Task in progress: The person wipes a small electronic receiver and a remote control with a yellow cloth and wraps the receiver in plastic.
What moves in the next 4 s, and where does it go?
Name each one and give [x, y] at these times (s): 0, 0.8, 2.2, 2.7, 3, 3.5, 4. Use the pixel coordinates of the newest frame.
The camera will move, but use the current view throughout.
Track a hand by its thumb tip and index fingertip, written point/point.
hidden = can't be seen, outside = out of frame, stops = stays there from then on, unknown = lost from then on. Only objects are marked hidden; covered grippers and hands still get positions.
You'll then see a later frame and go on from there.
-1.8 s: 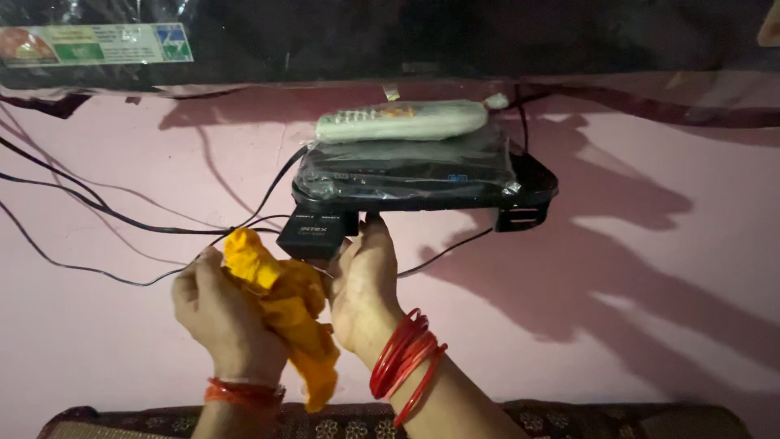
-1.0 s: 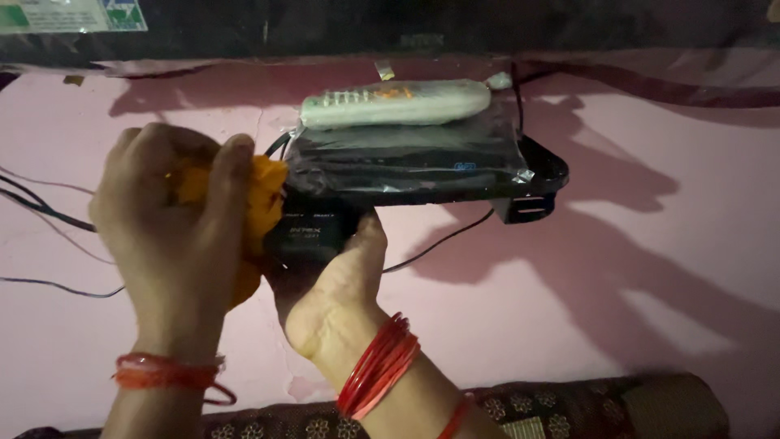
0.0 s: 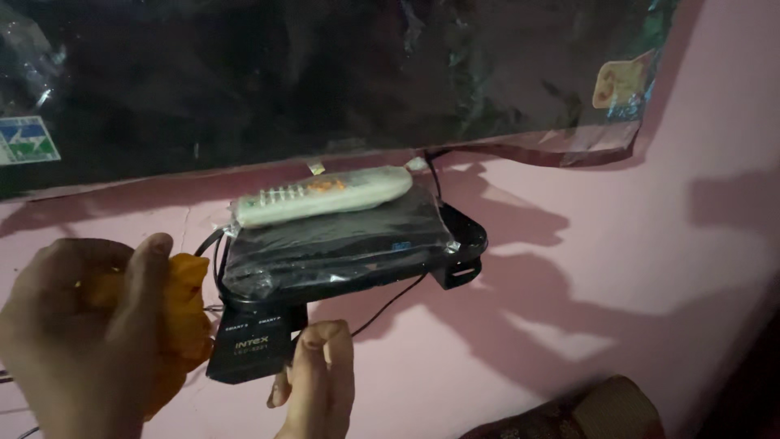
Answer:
yellow cloth: [171, 317] [186, 296] [305, 185] [245, 179] [262, 184] [246, 197] [245, 196]
left hand: [157, 250]/[131, 273] [195, 243]/[141, 264] [281, 199]/[295, 178] [232, 200]/[227, 146] [251, 202]/[243, 157] [228, 222]/[234, 165] [231, 232]/[225, 164]
right hand: [319, 314]/[300, 333] [256, 300]/[263, 280] [328, 263]/[326, 239] [327, 281]/[319, 217] [343, 295]/[327, 215] [325, 258]/[316, 190] [308, 216]/[301, 175]

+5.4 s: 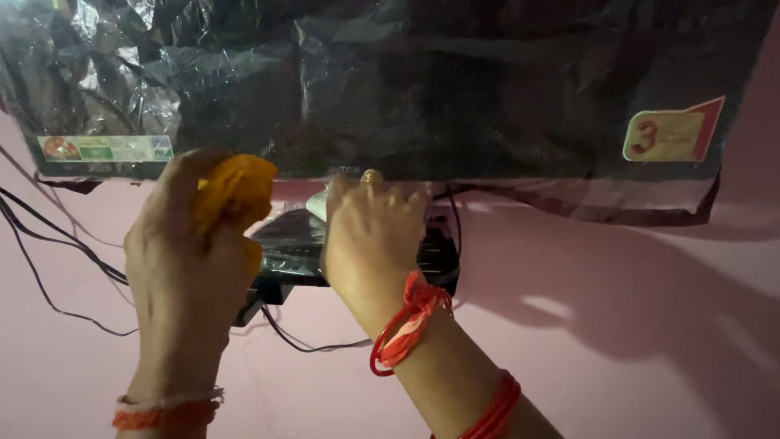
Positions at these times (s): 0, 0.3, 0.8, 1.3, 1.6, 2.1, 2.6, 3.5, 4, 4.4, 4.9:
yellow cloth: [238, 195] [235, 200] [221, 221] outside outside [32, 383] [161, 350] [172, 346] [176, 359] [152, 389] outside
white remote in plastic wrap: [319, 204] [307, 207] [251, 202] [5, 260] [23, 356] [129, 399] outside [183, 430] [221, 345] [218, 354] [171, 413]
black TV remote: [250, 305] [250, 305] [250, 305] [250, 305] [250, 305] [250, 305] [203, 317] [199, 318] [202, 317] [195, 323] [156, 346]
left hand: [221, 224]/[227, 159] [213, 235]/[235, 170] [212, 233]/[209, 172] [52, 277]/[54, 258] outside/[7, 340] [53, 368]/[42, 353] [209, 347]/[185, 287] [218, 329]/[185, 309] [221, 331]/[184, 312] [188, 353]/[153, 333] [106, 397]/[70, 389]
right hand: [348, 225]/[346, 182] [355, 239]/[346, 209] [299, 252]/[311, 167] [48, 376]/[98, 240] [17, 372]/[45, 353] [141, 386]/[125, 404] [193, 351]/[154, 368] [227, 345]/[186, 359] [220, 343]/[183, 352] [225, 351]/[187, 359] [182, 358]/[135, 374]

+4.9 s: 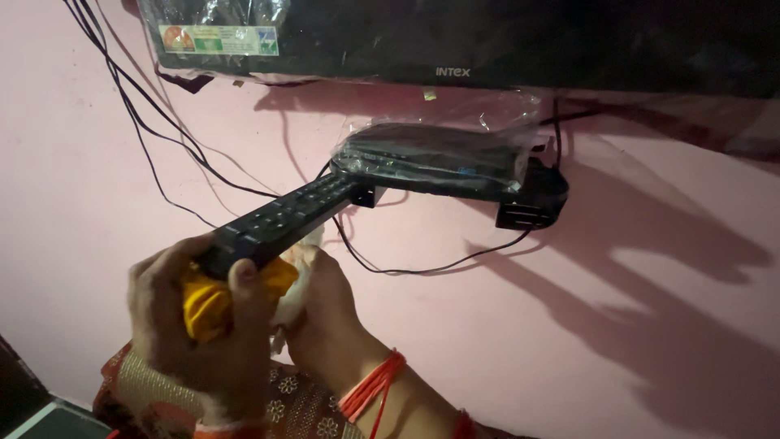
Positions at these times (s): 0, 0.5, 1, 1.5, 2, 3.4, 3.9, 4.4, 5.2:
yellow cloth: [213, 305] [85, 385] [150, 390] [227, 397] [261, 397] [314, 424] [311, 430] [304, 434] [299, 429]
white remote in plastic wrap: [296, 287] [240, 312] [225, 319] [250, 333] [263, 340] [291, 375] [297, 384] [293, 394] [300, 386]
black TV remote: [280, 221] [183, 274] [195, 299] [256, 321] [279, 340] [302, 359] [306, 366] [292, 373] [302, 368]
left hand: [239, 262]/[208, 250] [61, 298]/[30, 278] [175, 355]/[134, 358] [218, 361]/[213, 359] [270, 351]/[276, 360] [309, 382]/[294, 391] [306, 389]/[296, 398] [300, 393]/[292, 394] [295, 392]/[288, 392]
right hand: [295, 240]/[256, 249] [266, 281]/[234, 293] [236, 265]/[212, 286] [252, 333]/[255, 332] [280, 348]/[285, 350] [317, 379]/[321, 359] [318, 389]/[326, 367] [310, 400]/[310, 372] [315, 387]/[316, 369]

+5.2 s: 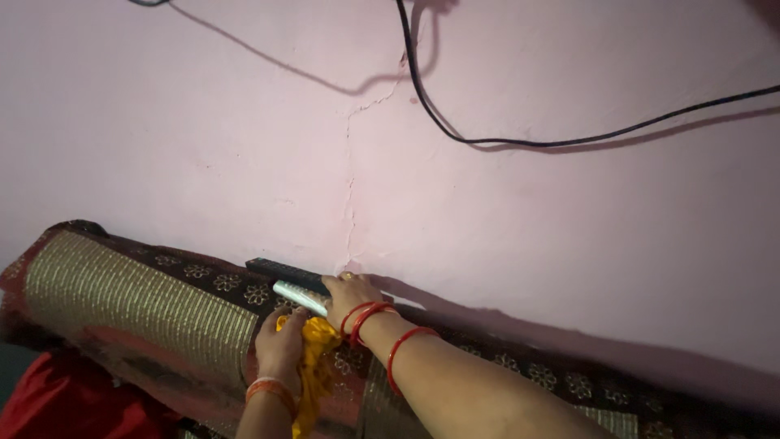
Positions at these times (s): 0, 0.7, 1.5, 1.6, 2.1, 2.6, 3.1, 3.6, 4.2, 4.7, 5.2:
yellow cloth: [314, 354] [276, 286] hidden hidden hidden hidden hidden hidden hidden hidden hidden
white remote in plastic wrap: [305, 299] hidden hidden hidden outside outside outside outside hidden hidden hidden
black TV remote: [305, 278] hidden hidden hidden outside outside outside outside hidden hidden hidden
left hand: [300, 310]/[288, 307] [231, 257]/[273, 244] unknown
right hand: [328, 303]/[325, 277] [272, 242]/[270, 231] unknown

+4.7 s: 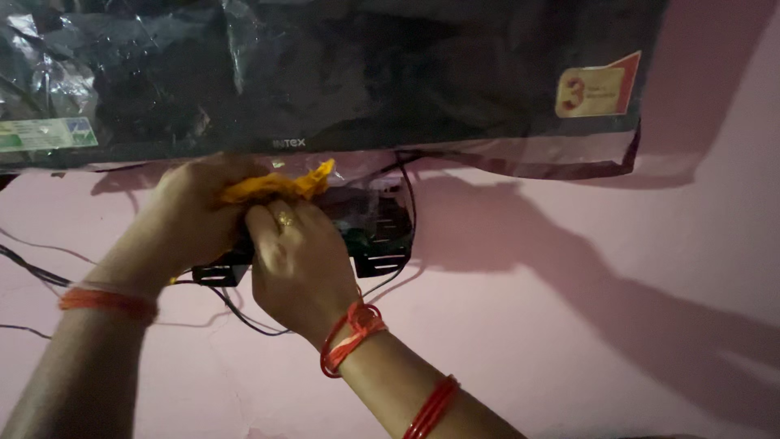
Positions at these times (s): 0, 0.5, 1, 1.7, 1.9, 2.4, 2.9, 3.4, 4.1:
yellow cloth: [271, 188] [254, 201] [252, 195] [131, 256] [115, 251] [243, 206] [121, 265] [125, 260] [141, 256]
black receiver in plastic cover: [319, 215] [296, 220] [285, 218] stops
left hand: [248, 205]/[263, 166] [265, 214]/[270, 177] [242, 208]/[264, 163] [259, 202]/[260, 199] [258, 196]/[259, 197] [243, 209]/[253, 197] [236, 196]/[247, 195] [237, 197]/[245, 198] [246, 187]/[255, 189]
right hand: [265, 244]/[258, 231] [275, 234]/[267, 210] [291, 192]/[289, 173] [297, 191]/[302, 193] [294, 194]/[297, 189] [289, 203]/[285, 196] [293, 204]/[290, 197] [292, 209]/[284, 191] [290, 213]/[286, 205]

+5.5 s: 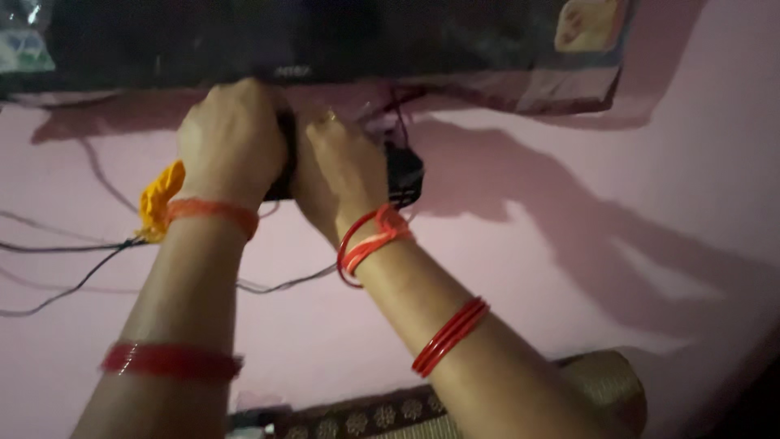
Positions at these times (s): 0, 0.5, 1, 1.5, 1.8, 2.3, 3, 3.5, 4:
yellow cloth: [161, 198] [155, 207] [225, 173] [192, 189] [265, 147] [202, 160] [129, 177] [124, 151] [152, 135]
black receiver in plastic cover: [292, 152] [304, 157] [317, 151] [339, 155] [313, 154] [289, 161] [295, 150] [288, 135] [292, 118]
left hand: [270, 114]/[273, 113] [277, 124]/[284, 128] [349, 123]/[351, 123] [324, 136]/[336, 137] [252, 144]/[266, 142] [182, 165]/[190, 154] [146, 179]/[150, 175] [140, 154]/[128, 144] [152, 174]/[168, 143]
right hand: [313, 148]/[309, 130] [335, 133]/[330, 116] [353, 162]/[389, 74] [362, 162]/[391, 68] [359, 163]/[359, 111] [295, 178]/[307, 145] [223, 158]/[199, 143] [205, 121]/[175, 122] [210, 121]/[181, 123]

